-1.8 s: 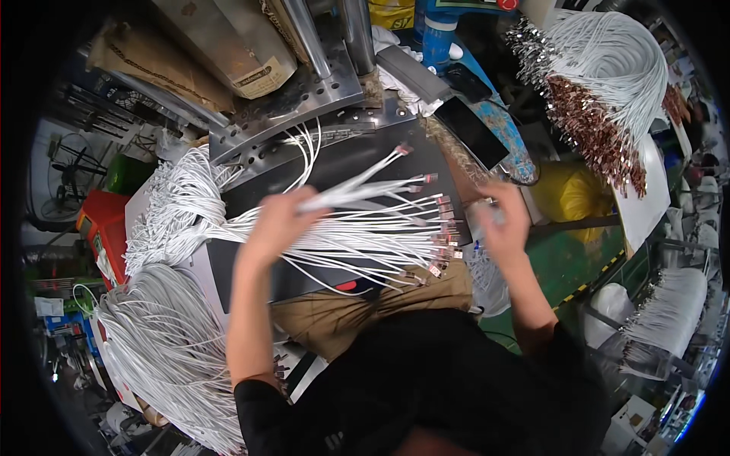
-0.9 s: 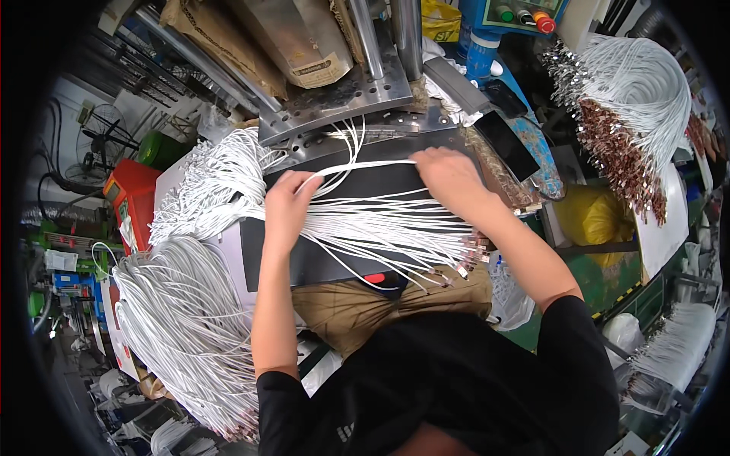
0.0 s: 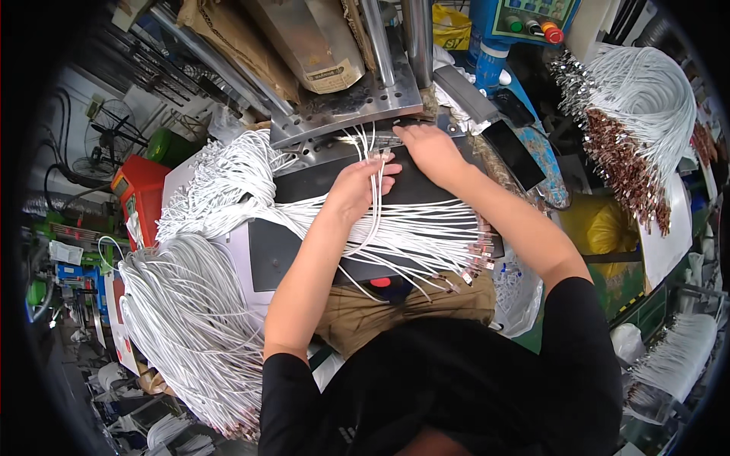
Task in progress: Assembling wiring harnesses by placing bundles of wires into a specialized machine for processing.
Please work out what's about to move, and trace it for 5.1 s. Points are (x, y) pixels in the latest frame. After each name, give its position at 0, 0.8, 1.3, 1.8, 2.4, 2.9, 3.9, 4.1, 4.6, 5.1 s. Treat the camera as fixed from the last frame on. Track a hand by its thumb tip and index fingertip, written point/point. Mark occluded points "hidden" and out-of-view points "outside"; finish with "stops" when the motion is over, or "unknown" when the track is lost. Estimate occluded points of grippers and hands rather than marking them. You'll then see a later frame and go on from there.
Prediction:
metal connector jig bar: (382, 137) (399, 148) (408, 148) (406, 150) (399, 166) (405, 169) (405, 169) (405, 169) (405, 169) (380, 158)
metal connector jig bar: hidden hidden hidden hidden hidden hidden hidden (360, 85) (361, 124) (391, 142)
bunch of four white cables: (364, 140) (364, 140) (364, 140) (364, 140) (364, 140) (356, 132) (344, 120) (341, 113) (211, 172) hidden
bunch of four white cables: (376, 182) (389, 190) (390, 190) (392, 191) (400, 200) (402, 206) (402, 206) (402, 206) (402, 206) (382, 188)
white plastic molding runner: hidden hidden hidden hidden hidden hidden hidden hidden (375, 132) (396, 158)
left hand: (386, 159)/(396, 162) (398, 172)/(401, 178) (390, 166)/(396, 173) (381, 166)/(384, 179) (383, 169)/(372, 173) (376, 128)/(361, 125) (371, 121)/(365, 131) (369, 117)/(363, 126) (213, 163)/(207, 167) (401, 212)/(392, 216)
right hand: (404, 144)/(399, 125) (412, 153)/(408, 149) (411, 165)/(414, 159) (412, 168)/(415, 159) (416, 165)/(423, 158) (424, 147)/(427, 146) (375, 65)/(376, 56) (384, 65)/(383, 57) (393, 111)/(392, 93) (419, 151)/(413, 140)

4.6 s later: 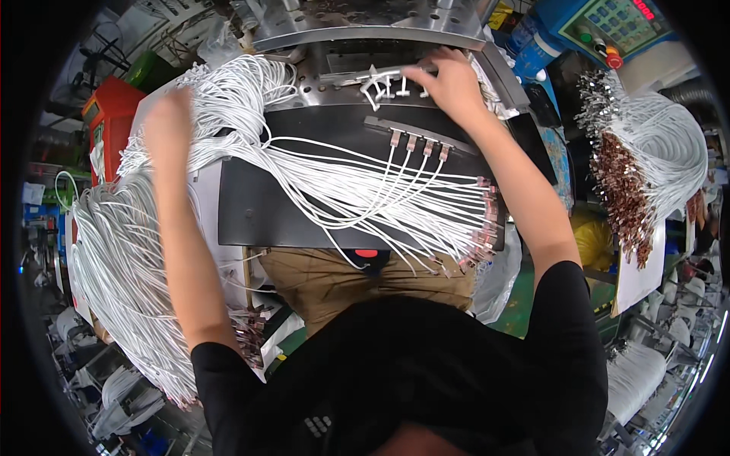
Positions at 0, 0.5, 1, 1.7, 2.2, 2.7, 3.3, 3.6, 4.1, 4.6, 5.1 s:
metal connector jig bar: (420, 133) (392, 115) hidden hidden (373, 38) hidden hidden hidden hidden hidden hidden
metal connector jig bar: (374, 74) (407, 102) stops
bunch of four white cables: (411, 173) (390, 149) (374, 54) (379, 76) (361, 90) stops
bunch of four white cables: hidden hidden hidden hidden hidden hidden hidden hidden hidden (418, 135) (405, 118)
white plastic molding runner: (388, 87) (408, 120) (408, 120) (408, 120) (408, 120) (408, 120) (408, 120) (408, 120) (498, 220) hidden hidden
left hand: (192, 88)/(185, 92) (405, 181)/(394, 183) (397, 74)/(385, 64) (365, 51)/(361, 27) (322, 262)/(329, 286) (299, 249)/(309, 257) (290, 259)/(301, 265) (325, 267)/(337, 276) (347, 172)/(341, 122) (340, 130)/(330, 134) (373, 136)/(364, 126)
right hand: (415, 69)/(420, 51) (437, 119)/(433, 105) (416, 8)/(415, 6) (389, 56)/(397, 40) (548, 218)/(539, 226) (483, 254)/(503, 238) (454, 265)/(471, 239) (533, 220)/(517, 235) (531, 224)/(514, 228) (534, 227)/(528, 224) (443, 138)/(446, 121)

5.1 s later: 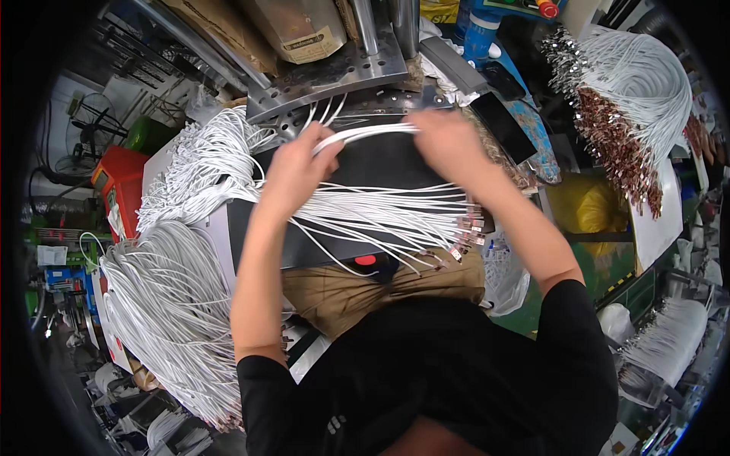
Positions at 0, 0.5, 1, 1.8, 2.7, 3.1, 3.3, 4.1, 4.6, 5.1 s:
metal connector jig bar: (371, 116) (371, 116) (379, 119) (384, 124) (388, 129) (381, 136) (379, 139) (386, 144) stops
bunch of four white cables: (326, 113) (326, 113) (326, 113) (326, 113) (326, 113) (326, 113) (326, 113) hidden hidden (335, 88)
bunch of four white cables: (374, 131) (365, 217) (372, 165) (378, 168) (382, 173) (379, 174) (379, 177) (387, 182) stops
left hand: (348, 154)/(340, 147) (399, 171)/(408, 176) (384, 146)/(388, 150) (383, 153)/(385, 158) (377, 144)/(384, 157) (367, 153)/(364, 165) (371, 157)/(364, 168) (349, 91)/(339, 87) (351, 91)/(341, 91) (356, 86)/(347, 96)
right hand: (414, 141)/(412, 124) (379, 146)/(374, 135) (396, 118)/(390, 118) (399, 137)/(390, 129) (396, 148)/(393, 134) (397, 154)/(395, 138) (398, 159)/(396, 142) (409, 118)/(409, 119) (409, 119)/(409, 118) (369, 46)/(374, 38)

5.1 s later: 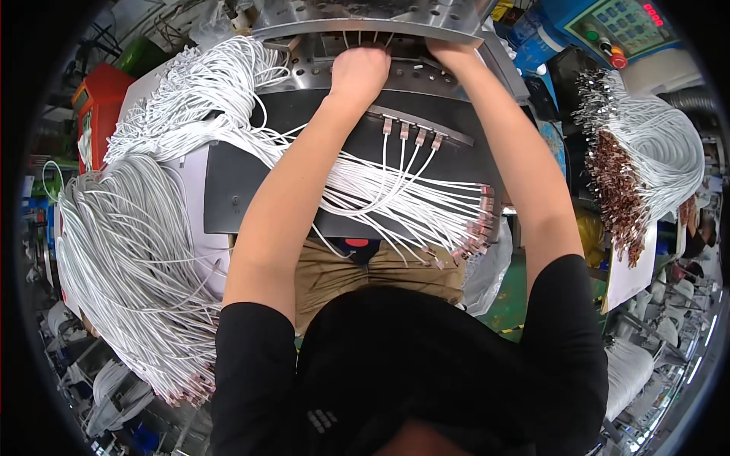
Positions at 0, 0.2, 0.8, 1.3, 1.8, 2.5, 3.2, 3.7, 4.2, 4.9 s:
metal connector jig bar: (419, 123) (419, 123) (419, 123) (403, 118) hidden hidden hidden hidden hidden hidden
bunch of four white cables: (367, 46) (360, 40) (187, 24) hidden hidden hidden hidden hidden hidden hidden
bunch of four white cables: (405, 162) (405, 162) (405, 162) (400, 152) (361, 54) (368, 83) (365, 73) (378, 62) (378, 66) (385, 67)
white plastic molding runner: hidden hidden (368, 39) (412, 101) stops
left hand: (389, 51)/(374, 58) (382, 54)/(369, 62) (172, 3)/outside (412, 187)/(408, 177) (385, 83)/(368, 92) (394, 35)/(378, 42) (348, 38)/(345, 15) (365, 35)/(363, 17) (365, 51)/(368, 30) (373, 33)/(377, 16)
right hand: (418, 16)/(425, 9) (403, 0)/outside (407, 13)/(411, 6) (444, 142)/(441, 127) (404, 13)/(408, 15) (411, 3)/outside (377, 46)/(383, 27) outside (410, 0)/outside (401, 14)/(407, 1)

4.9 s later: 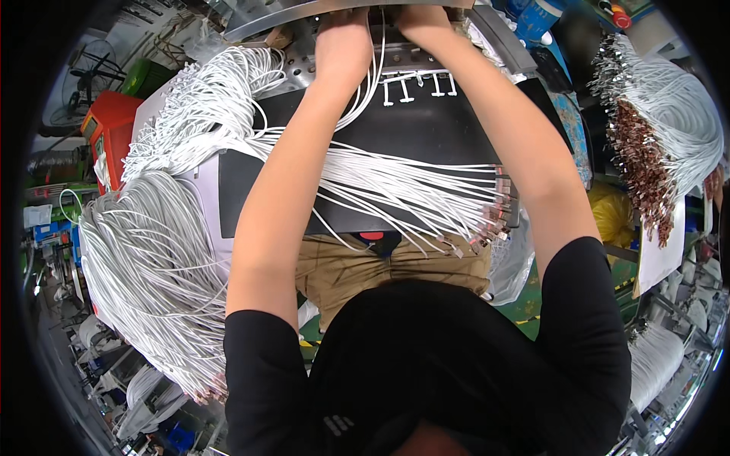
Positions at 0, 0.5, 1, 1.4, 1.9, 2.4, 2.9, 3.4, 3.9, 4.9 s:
bunch of four white cables: (376, 55) (360, 55) (363, 69) stops
bunch of four white cables: hidden hidden hidden hidden hidden hidden hidden (419, 160) (399, 134) (378, 120)
white plastic molding runner: (419, 87) (419, 87) (419, 87) (419, 87) (419, 87) (419, 87) (446, 150) hidden hidden hidden
left hand: (359, 22)/(359, 4) (332, 28)/(328, 5) (312, 254)/(330, 265) (281, 240)/(291, 252) (310, 237)/(322, 244) (302, 246)/(314, 250) (370, 184)/(364, 145) (281, 134)/(273, 130) (418, 141)/(400, 129) (347, 115)/(340, 112)
right hand: outside (366, 28)/(378, 17) (568, 185)/(560, 197) (461, 243)/(485, 213) (500, 241)/(504, 226) (522, 213)/(517, 227) (475, 155)/(463, 152) (512, 232)/(511, 231) (401, 160)/(406, 96) (401, 129)/(400, 117)

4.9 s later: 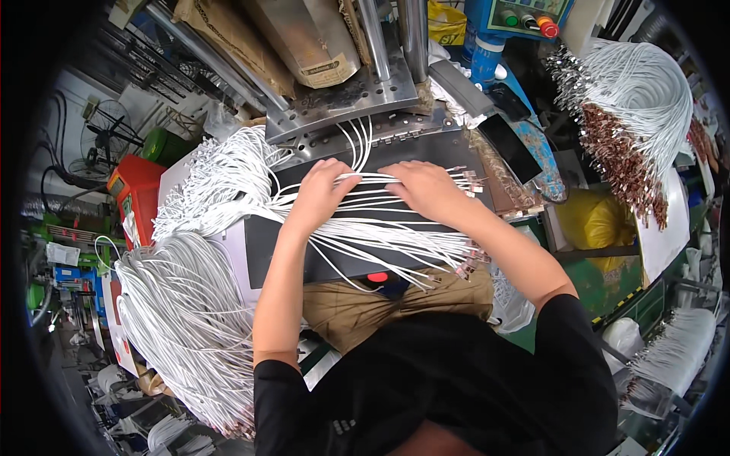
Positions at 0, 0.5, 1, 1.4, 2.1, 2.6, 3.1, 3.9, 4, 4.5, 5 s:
metal connector jig bar: (394, 137) (394, 137) (394, 137) (393, 135) (398, 147) (400, 157) (406, 151) (408, 153) (408, 152) (408, 158) (410, 168)
bunch of four white cables: (358, 139) (358, 139) (358, 139) (358, 139) (358, 139) (358, 139) (358, 139) (358, 139) (358, 139) (358, 139) (352, 105)
bunch of four white cables: (376, 178) (412, 186) (394, 193) (385, 176) (396, 190) (396, 192) (395, 192) (398, 193) (395, 194) (400, 198) (415, 202)
left hand: (352, 177)/(346, 175) (364, 188)/(359, 198) (412, 180)/(422, 188) (389, 159)/(397, 161) (409, 177)/(409, 183) (411, 183)/(406, 191) (394, 167)/(397, 178) (391, 160)/(396, 173) (384, 163)/(389, 175) (391, 169)/(393, 184) (377, 110)/(364, 116)
right hand: (396, 183)/(394, 173) (443, 163)/(444, 157) (421, 175)/(417, 167) (424, 137)/(416, 120) (417, 153)/(409, 148) (418, 168)/(408, 159) (413, 169)/(412, 158) (415, 171)/(414, 161) (415, 173)/(413, 163) (416, 173)/(414, 167) (378, 68)/(379, 56)

